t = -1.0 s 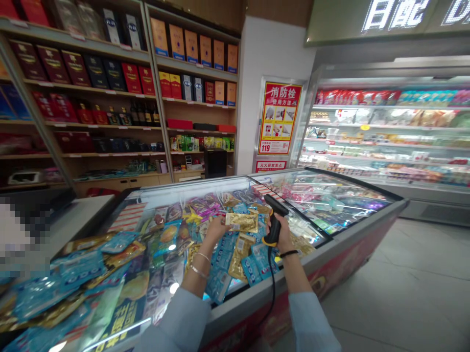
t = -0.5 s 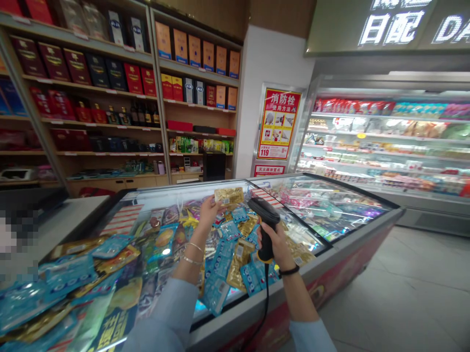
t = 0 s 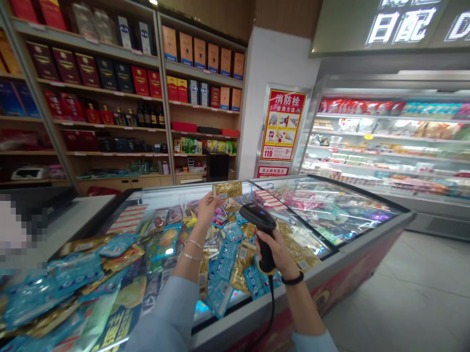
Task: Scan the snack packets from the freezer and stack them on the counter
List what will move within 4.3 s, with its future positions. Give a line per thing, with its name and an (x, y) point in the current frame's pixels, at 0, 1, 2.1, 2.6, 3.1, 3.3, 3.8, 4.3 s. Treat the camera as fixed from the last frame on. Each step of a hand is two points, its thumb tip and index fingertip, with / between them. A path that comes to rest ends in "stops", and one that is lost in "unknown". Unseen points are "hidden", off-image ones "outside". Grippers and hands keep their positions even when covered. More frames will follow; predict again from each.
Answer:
black and yellow barcode scanner: (263, 235) (252, 229) (127, 275) (130, 275) stops
gold snack packet: (228, 190) (191, 189) (53, 269) (58, 274) (60, 272) (58, 272) (51, 276) (51, 273)
left hand: (221, 195)/(220, 192) (179, 197)/(178, 193) (9, 293)/outside (21, 291)/(27, 294) (17, 292)/(31, 297) (19, 290)/(34, 297) (62, 281)/(49, 301) (85, 278)/(76, 294)
right hand: (256, 230)/(255, 234) (250, 222)/(244, 225) (122, 260)/(127, 277) unknown

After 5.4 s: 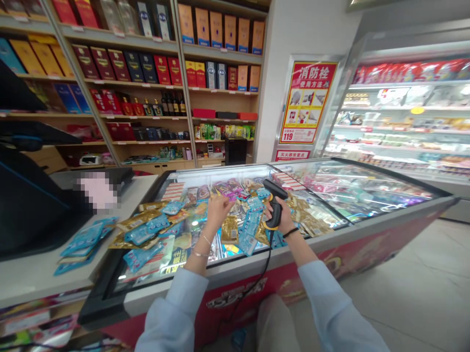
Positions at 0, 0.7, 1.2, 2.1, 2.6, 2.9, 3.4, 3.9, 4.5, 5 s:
black and yellow barcode scanner: (275, 203) (284, 208) (284, 207) (278, 208) (276, 208) (279, 209) (285, 212) (282, 208) (191, 214) (186, 222)
blue snack packet: (254, 203) (253, 204) (253, 200) (243, 185) (242, 186) (243, 186) (240, 189) (226, 180) (140, 203) (132, 216)
left hand: (233, 200)/(227, 210) (255, 207)/(247, 206) (254, 208)/(250, 203) (239, 190)/(236, 185) (239, 190)/(236, 185) (239, 191)/(237, 186) (237, 192)/(236, 190) (224, 185)/(222, 179) (136, 207)/(123, 200) (131, 215)/(131, 213)
right hand: (274, 197)/(270, 200) (284, 203)/(280, 205) (284, 204)/(280, 205) (271, 205)/(270, 208) (269, 205)/(267, 208) (272, 206)/(271, 207) (282, 205)/(280, 217) (281, 203)/(277, 203) (188, 209)/(188, 216) (182, 214)/(184, 226)

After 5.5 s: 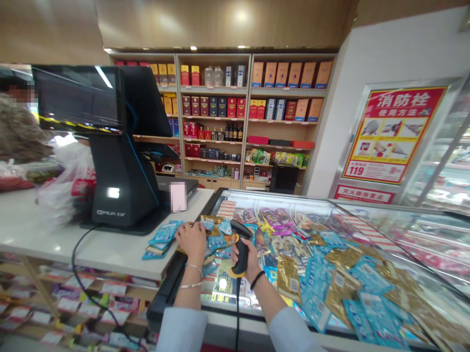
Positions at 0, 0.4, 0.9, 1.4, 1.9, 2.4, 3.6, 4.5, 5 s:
black and yellow barcode scanner: (242, 246) (242, 247) (241, 247) (243, 247) (296, 235) (366, 260) (366, 265) (362, 267) (359, 270)
blue snack packet: hidden hidden hidden hidden hidden (317, 256) (316, 257) (291, 218) (291, 218)
left hand: (200, 223)/(198, 225) (201, 222)/(199, 225) (200, 222)/(198, 225) (198, 221)/(195, 224) (231, 211)/(227, 211) (302, 240)/(300, 240) (310, 257)/(307, 246) (291, 221)/(285, 214) (290, 222)/(285, 215)
right hand: (241, 237)/(239, 250) (241, 238)/(238, 250) (240, 237)/(238, 252) (241, 234)/(238, 247) (294, 226)/(291, 240) (366, 251)/(358, 252) (366, 256)/(357, 256) (361, 258)/(350, 257) (358, 259)/(346, 259)

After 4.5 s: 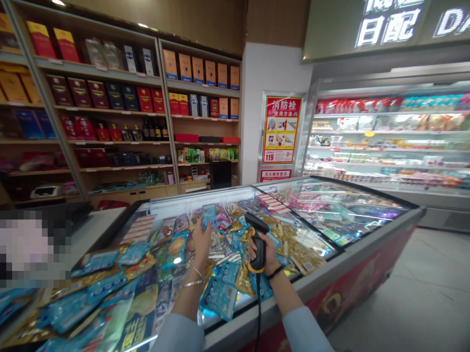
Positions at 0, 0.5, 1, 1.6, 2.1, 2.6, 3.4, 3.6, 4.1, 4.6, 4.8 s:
black and yellow barcode scanner: (258, 241) (257, 244) (256, 246) (256, 246) (256, 242) (237, 243) (153, 293) (151, 291) (152, 292) (153, 289) (155, 288)
blue snack packet: (209, 217) (209, 217) (208, 216) (208, 218) (208, 219) (152, 228) (66, 285) (63, 289) (66, 291) stops
left hand: (210, 219)/(205, 214) (209, 221)/(206, 214) (208, 221)/(206, 214) (208, 222)/(206, 214) (209, 224)/(207, 216) (150, 234)/(148, 223) (61, 294)/(55, 276) (58, 298)/(58, 285) (67, 291)/(68, 285) (79, 288)/(74, 281) (79, 288)/(78, 280)
right hand: (257, 233)/(251, 236) (255, 236)/(249, 239) (254, 239)/(247, 243) (253, 237)/(247, 241) (255, 235)/(248, 239) (233, 236)/(230, 239) (150, 280)/(148, 294) (148, 281)/(147, 293) (148, 280)/(149, 295) (149, 276)/(147, 292) (154, 272)/(149, 286)

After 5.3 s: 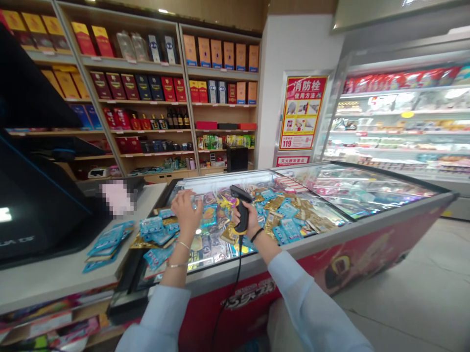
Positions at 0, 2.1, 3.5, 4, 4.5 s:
black and yellow barcode scanner: (242, 207) (280, 209) (277, 212) (277, 209) (253, 204)
gold snack packet: hidden (235, 192) (228, 192) (232, 191) (171, 195)
left hand: (199, 199)/(195, 194) (235, 190)/(235, 191) (231, 190)/(231, 193) (229, 189)/(228, 191) (164, 193)/(163, 192)
right hand: (241, 201)/(238, 209) (280, 203)/(274, 206) (276, 206)/(271, 209) (276, 205)/(271, 207) (253, 200)/(249, 204)

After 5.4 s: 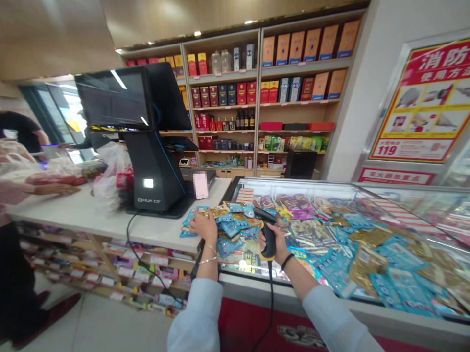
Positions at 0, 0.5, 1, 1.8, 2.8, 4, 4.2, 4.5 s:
black and yellow barcode scanner: (268, 232) (268, 231) (267, 233) (368, 242) (427, 265) (426, 269) (426, 270) (428, 274)
blue snack packet: hidden hidden hidden hidden (336, 230) (334, 211) stops
left hand: (207, 211)/(198, 209) (206, 213)/(198, 211) (204, 214)/(198, 212) (246, 201)/(233, 189) (340, 238)/(332, 232) (325, 211)/(325, 210) stops
right hand: (266, 224)/(264, 234) (266, 224)/(266, 236) (265, 223)/(264, 237) (366, 231)/(358, 238) (426, 257)/(414, 258) (422, 258)/(406, 259) (422, 259)/(405, 260) (426, 265)/(402, 260)

